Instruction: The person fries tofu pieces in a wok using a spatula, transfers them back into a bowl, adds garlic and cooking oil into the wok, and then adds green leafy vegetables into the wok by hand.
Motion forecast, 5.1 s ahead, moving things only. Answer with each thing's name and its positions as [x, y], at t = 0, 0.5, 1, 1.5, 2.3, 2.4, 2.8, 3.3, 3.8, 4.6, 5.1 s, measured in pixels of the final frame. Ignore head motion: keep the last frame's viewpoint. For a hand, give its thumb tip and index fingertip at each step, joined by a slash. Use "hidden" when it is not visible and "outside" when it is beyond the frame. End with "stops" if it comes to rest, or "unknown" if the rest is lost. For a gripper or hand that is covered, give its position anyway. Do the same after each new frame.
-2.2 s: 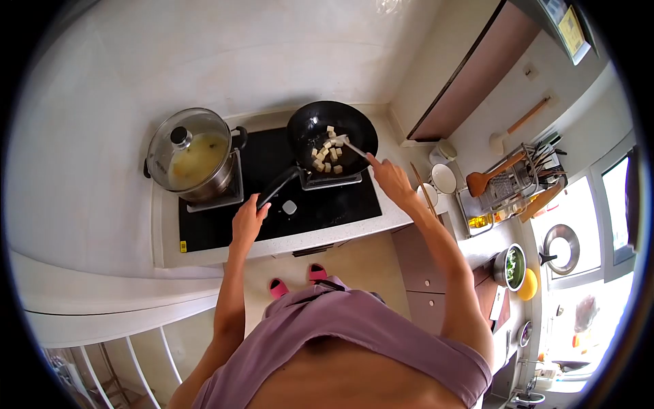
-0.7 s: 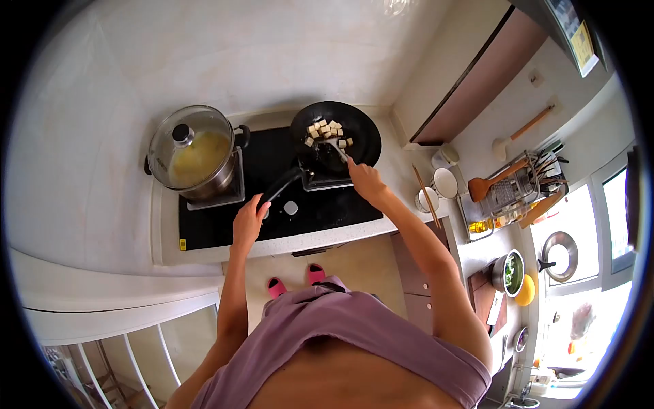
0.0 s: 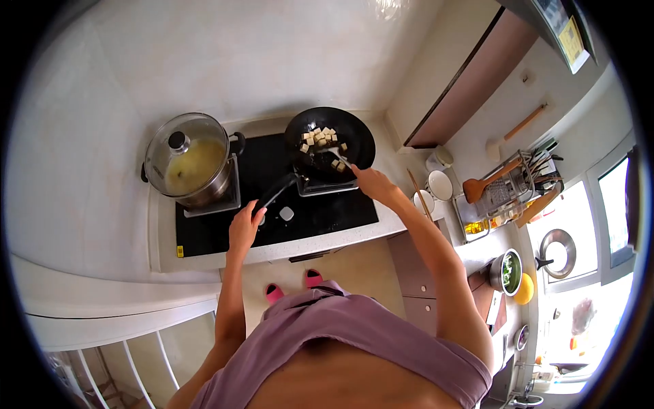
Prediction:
metal spatula: [342, 158] [337, 142] [374, 172] [346, 132] [337, 170] [338, 157] [336, 149] [360, 166] [343, 147] [342, 146] [361, 158]
tofu cubes: [321, 140] [320, 140] [332, 160] [324, 144] [321, 151] [317, 140] [322, 150] [328, 154] [320, 149] [322, 138] [332, 161]
right hand: [361, 177]/[356, 163] [351, 154]/[347, 143] [400, 186]/[391, 171] [361, 158]/[359, 141] [358, 197]/[353, 179] [354, 183]/[351, 165] [358, 167]/[351, 150] [387, 183]/[378, 172] [355, 159]/[353, 148] [353, 172]/[353, 155] [389, 178]/[380, 163]

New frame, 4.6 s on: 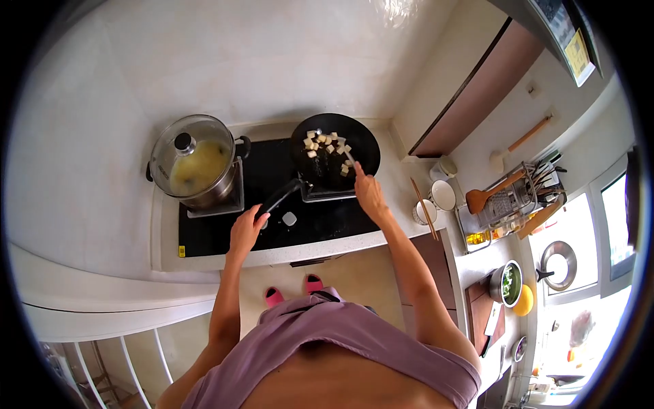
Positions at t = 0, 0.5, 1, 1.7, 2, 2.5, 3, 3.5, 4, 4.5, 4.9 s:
metal spatula: [347, 153] [365, 166] [365, 148] [335, 174] [342, 139] [373, 164] [357, 165] [367, 162] [354, 166] [369, 169] [362, 147]
tofu cubes: [327, 145] [337, 168] [329, 153] [324, 153] [326, 148] [335, 167] stops
left hand: [267, 214]/[259, 207] [268, 214]/[260, 207] [268, 214]/[261, 207] [268, 215]/[260, 207] [267, 216]/[259, 208] [256, 230]/[251, 220] [258, 271]/[256, 263] [265, 276]/[263, 269] [271, 279]/[270, 270] [260, 283]/[258, 274] [265, 282]/[263, 274]
right hand: [357, 180]/[358, 163] [393, 187]/[384, 172] [380, 170]/[377, 155] [356, 199]/[353, 181] [356, 158]/[354, 142] [392, 187]/[389, 175] [376, 190]/[375, 178] [382, 185]/[382, 172] [367, 183]/[366, 172] [390, 192]/[384, 178] [376, 169]/[373, 153]

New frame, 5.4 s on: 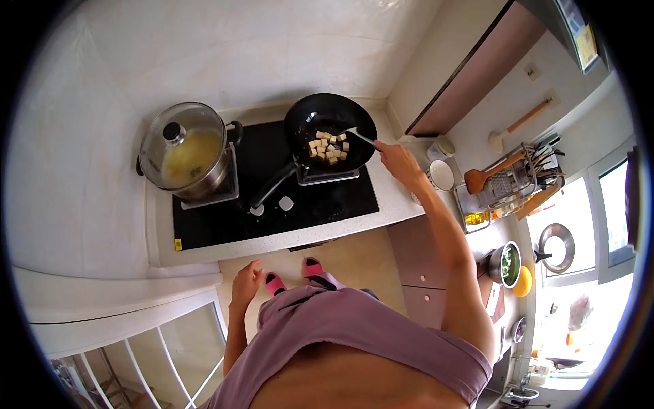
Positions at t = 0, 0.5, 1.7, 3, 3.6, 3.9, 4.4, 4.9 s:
metal spatula: [364, 138] [377, 145] [361, 167] [362, 145] [350, 149] [368, 171] [342, 130] [375, 154]
tofu cubes: [329, 147] [329, 147] [327, 147] [327, 137] [324, 153] [325, 155] [319, 134] [325, 141]
right hand: [384, 153]/[379, 144] [401, 164]/[393, 150] [387, 181]/[380, 171] [385, 168]/[377, 153] [371, 166]/[365, 152] [392, 182]/[384, 170] [354, 148]/[351, 132] [401, 172]/[392, 156]

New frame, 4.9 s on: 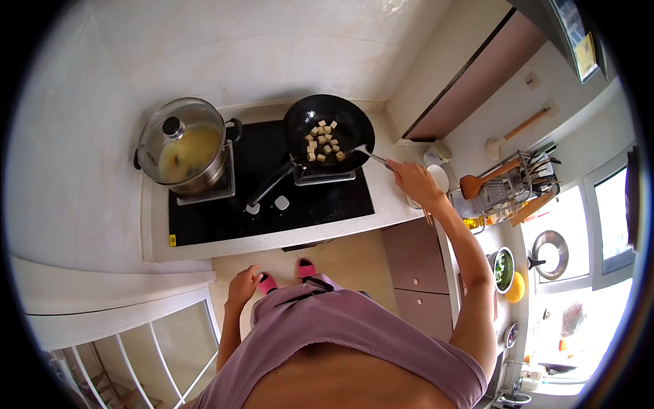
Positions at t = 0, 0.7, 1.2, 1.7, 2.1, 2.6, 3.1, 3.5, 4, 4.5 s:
metal spatula: [373, 156] [349, 133] [350, 172] [344, 126] [341, 148] [351, 142] [391, 150] [412, 148] [420, 149] [410, 152]
pair of wooden chopsticks: [427, 215] [427, 215] [427, 215] [427, 215] [427, 215] [427, 215] [427, 215] [466, 186] [471, 172] [438, 181]
tofu cubes: [323, 142] [318, 134] [317, 143] [318, 130] [325, 145] stops
left hand: [262, 276]/[257, 268] [259, 283]/[255, 274] [258, 279]/[254, 271] [256, 281]/[252, 271] [260, 278]/[256, 270] [292, 280]/[290, 270] [424, 223]/[412, 225] [421, 217]/[424, 221] [445, 196]/[448, 201] [416, 203]/[404, 199]
right hand: [398, 174]/[389, 159] [364, 146]/[363, 139] [373, 190]/[369, 180] [358, 146]/[357, 132] [363, 167]/[355, 152] [361, 159]/[361, 148] [395, 176]/[398, 158] [416, 177]/[418, 160] [424, 179]/[426, 162] [416, 182]/[419, 165]

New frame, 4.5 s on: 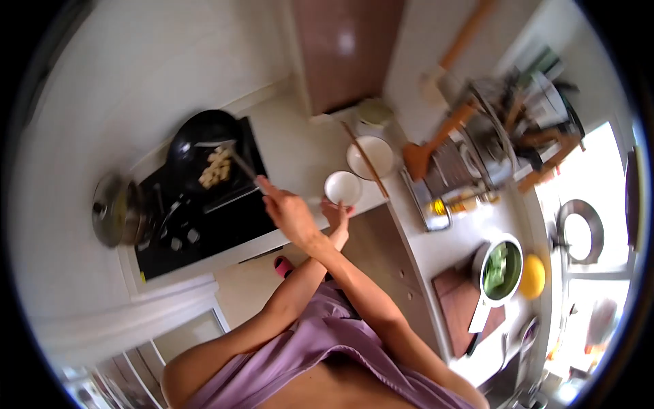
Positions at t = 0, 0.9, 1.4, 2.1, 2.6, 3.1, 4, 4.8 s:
metal spatula: [242, 165] [209, 165] [195, 150] [217, 157] [196, 180] [192, 170] [204, 159] [218, 164]
small white patterned bowl: [342, 188] [223, 251] [214, 242] stops
tofu cubes: [216, 168] [201, 179] [186, 190] [188, 187] [170, 199] [173, 172] [177, 184] [176, 196]
left hand: [341, 199]/[329, 195] [226, 262]/[218, 253] [214, 247]/[206, 238] [190, 243]/[177, 237] [202, 313]/[200, 309] [204, 322]/[203, 318] [212, 321]/[213, 318] [222, 329]/[223, 326]
right hand: [268, 201]/[263, 177] [233, 171]/[233, 168] [210, 147]/[222, 143] [231, 142]/[236, 151] [218, 186]/[215, 176] [220, 192]/[203, 174] [232, 172]/[217, 158] [229, 141]/[231, 143]

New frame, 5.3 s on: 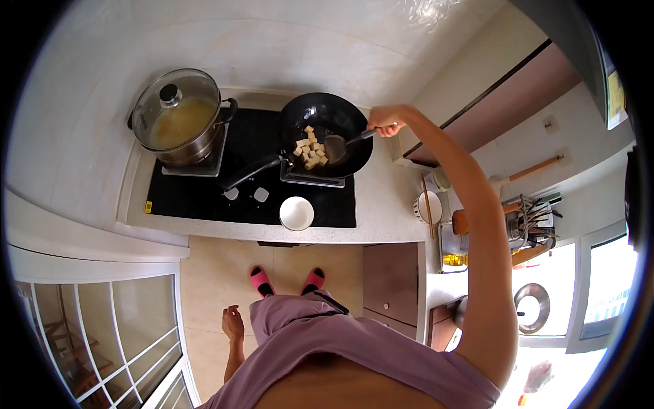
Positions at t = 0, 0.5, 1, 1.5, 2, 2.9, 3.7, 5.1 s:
metal spatula: [353, 140] [326, 150] [340, 154] [334, 165] [321, 151] [368, 143] [363, 169] [327, 146]
small white patterned bowl: [296, 213] [296, 213] [294, 214] [263, 230] [254, 229] [302, 138] [269, 175] [245, 199]
tofu cubes: [310, 149] [300, 153] [303, 154] [297, 147] [304, 148] [329, 148] [329, 148] [307, 123]
left hand: [234, 309]/[235, 307] [271, 241]/[269, 231] [285, 223]/[276, 207] [255, 243]/[243, 227] [243, 239]/[231, 224] [295, 136]/[283, 131] [258, 185]/[246, 172] [231, 213]/[220, 200]
right hand: [368, 131]/[376, 129] [348, 151]/[351, 151] [373, 158]/[368, 162] [366, 180]/[357, 182] [341, 171]/[334, 166] [403, 175]/[390, 167] [392, 169]/[397, 174] [347, 159]/[342, 159]

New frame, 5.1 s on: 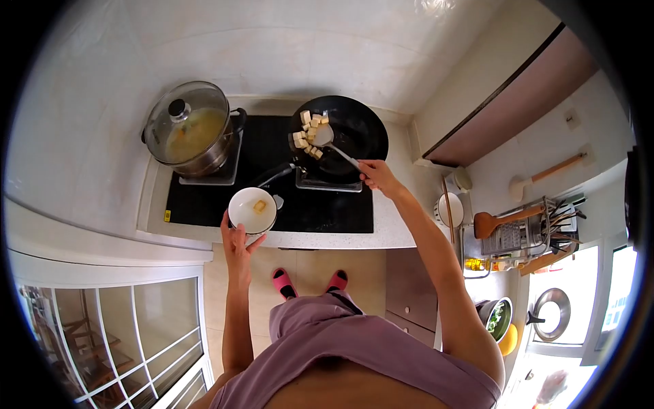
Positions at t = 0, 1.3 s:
metal spatula: [338, 151] [372, 149]
small white patterned bowl: [252, 211] [305, 163]
tofu cubes: [310, 133] [331, 136]
left hand: [239, 225]/[230, 212] [296, 166]/[285, 154]
right hand: [360, 165]/[354, 165] [412, 180]/[402, 171]

